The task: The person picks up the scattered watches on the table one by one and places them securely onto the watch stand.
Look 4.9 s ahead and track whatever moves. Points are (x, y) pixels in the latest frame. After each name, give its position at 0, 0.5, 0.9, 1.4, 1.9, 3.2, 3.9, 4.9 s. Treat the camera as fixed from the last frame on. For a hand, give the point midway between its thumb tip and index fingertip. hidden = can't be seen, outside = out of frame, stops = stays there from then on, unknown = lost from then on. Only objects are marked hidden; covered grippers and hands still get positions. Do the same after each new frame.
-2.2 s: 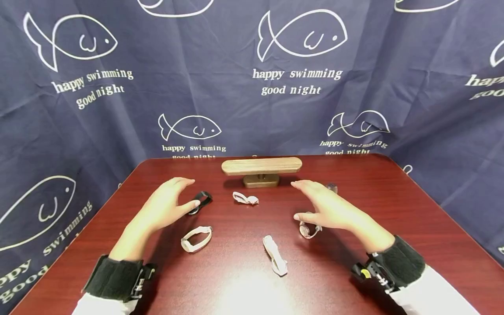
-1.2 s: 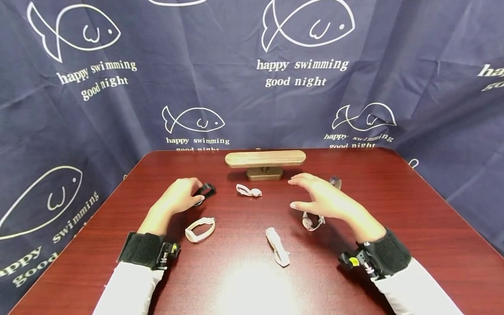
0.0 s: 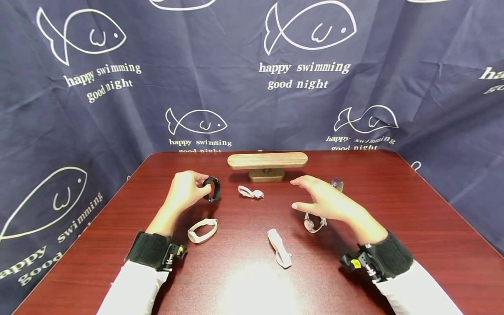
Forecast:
black round-faced watch: (211, 189) (221, 177) (230, 178) (247, 171) (253, 174) (263, 178) (269, 185) (257, 175)
left hand: (205, 184) (210, 169) (219, 170) (234, 163) (239, 163) (245, 168) (266, 187) (255, 178)
right hand: (291, 195) (285, 190) (272, 184) (266, 186) (265, 187) (274, 181) (276, 185) (277, 176)

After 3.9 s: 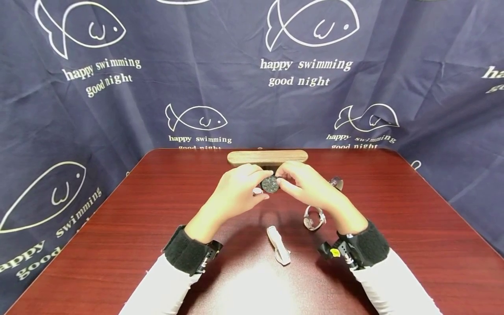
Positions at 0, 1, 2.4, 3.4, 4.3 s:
black round-faced watch: (269, 183) (258, 172) (219, 153) (218, 151) (226, 157)
left hand: (266, 185) (255, 176) (215, 154) (212, 149) (222, 156)
right hand: (276, 183) (277, 174) (297, 163) (293, 159) (292, 157)

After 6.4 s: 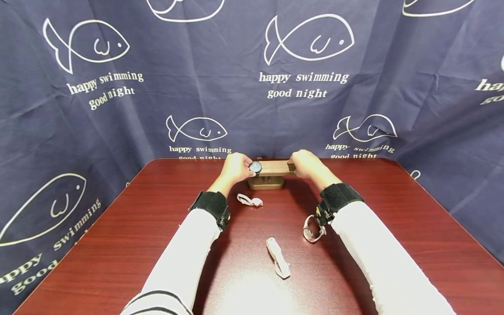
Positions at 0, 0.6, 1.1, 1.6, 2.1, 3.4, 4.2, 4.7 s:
white watch with wide pale pink strap: (278, 258) (278, 258) (278, 258) (278, 258) (278, 258) (272, 254) (269, 224) (271, 207)
left hand: (250, 170) (256, 169) (252, 169) (241, 171) (231, 174) (237, 184) (252, 201) (255, 213)
right hand: (292, 168) (293, 169) (292, 169) (286, 179) (277, 195) (273, 248) (271, 221) (276, 203)

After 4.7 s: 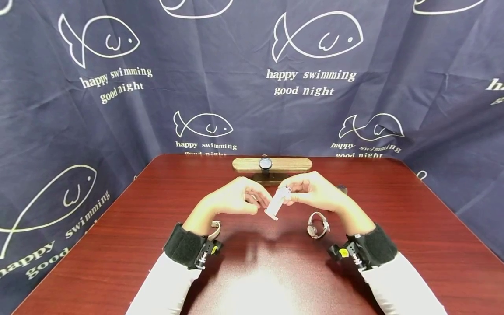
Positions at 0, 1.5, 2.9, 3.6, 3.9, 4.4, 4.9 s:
white watch with wide pale pink strap: (276, 203) (266, 185) (296, 173) (317, 161) (314, 161) (310, 163) (307, 163)
left hand: (260, 208) (261, 179) (252, 171) (229, 158) (227, 158) (228, 162) (230, 165)
right hand: (281, 198) (277, 187) (295, 172) (314, 160) (313, 160) (308, 163) (306, 163)

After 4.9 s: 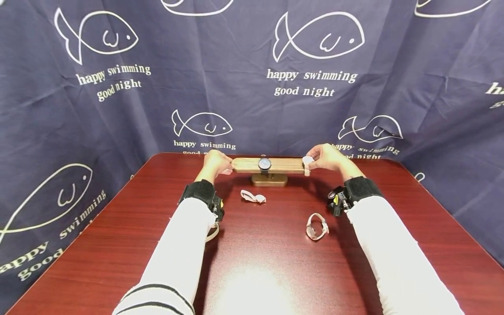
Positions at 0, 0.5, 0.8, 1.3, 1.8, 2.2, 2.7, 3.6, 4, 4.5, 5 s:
white watch with wide pale pink strap: (307, 164) (304, 164) (305, 165) (305, 165) (303, 165) (299, 165) (294, 165) (284, 165) (280, 165) stops
right hand: (306, 164) (302, 164) (303, 166) (303, 167) (300, 165) (296, 166) (291, 166) (280, 166) (276, 166) stops

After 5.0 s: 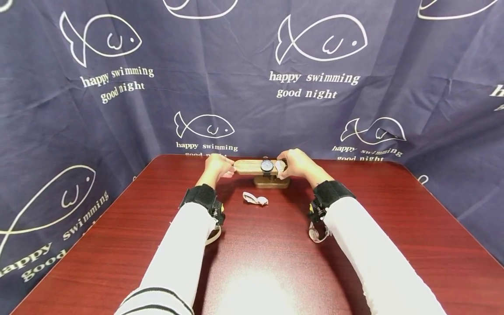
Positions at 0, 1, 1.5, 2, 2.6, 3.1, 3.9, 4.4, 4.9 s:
cream-colored watch: (213, 234) (213, 234) (213, 234) (213, 234) (212, 242) (238, 219) (259, 206) (263, 205) (272, 184)
left hand: (232, 167) (232, 171) (229, 192) (206, 227) (207, 231) (231, 209) (249, 197) (251, 194) (250, 180)
right hand: (277, 168) (283, 180) (287, 192) (287, 202) (287, 203) (280, 208) (266, 214) (268, 212) (278, 192)

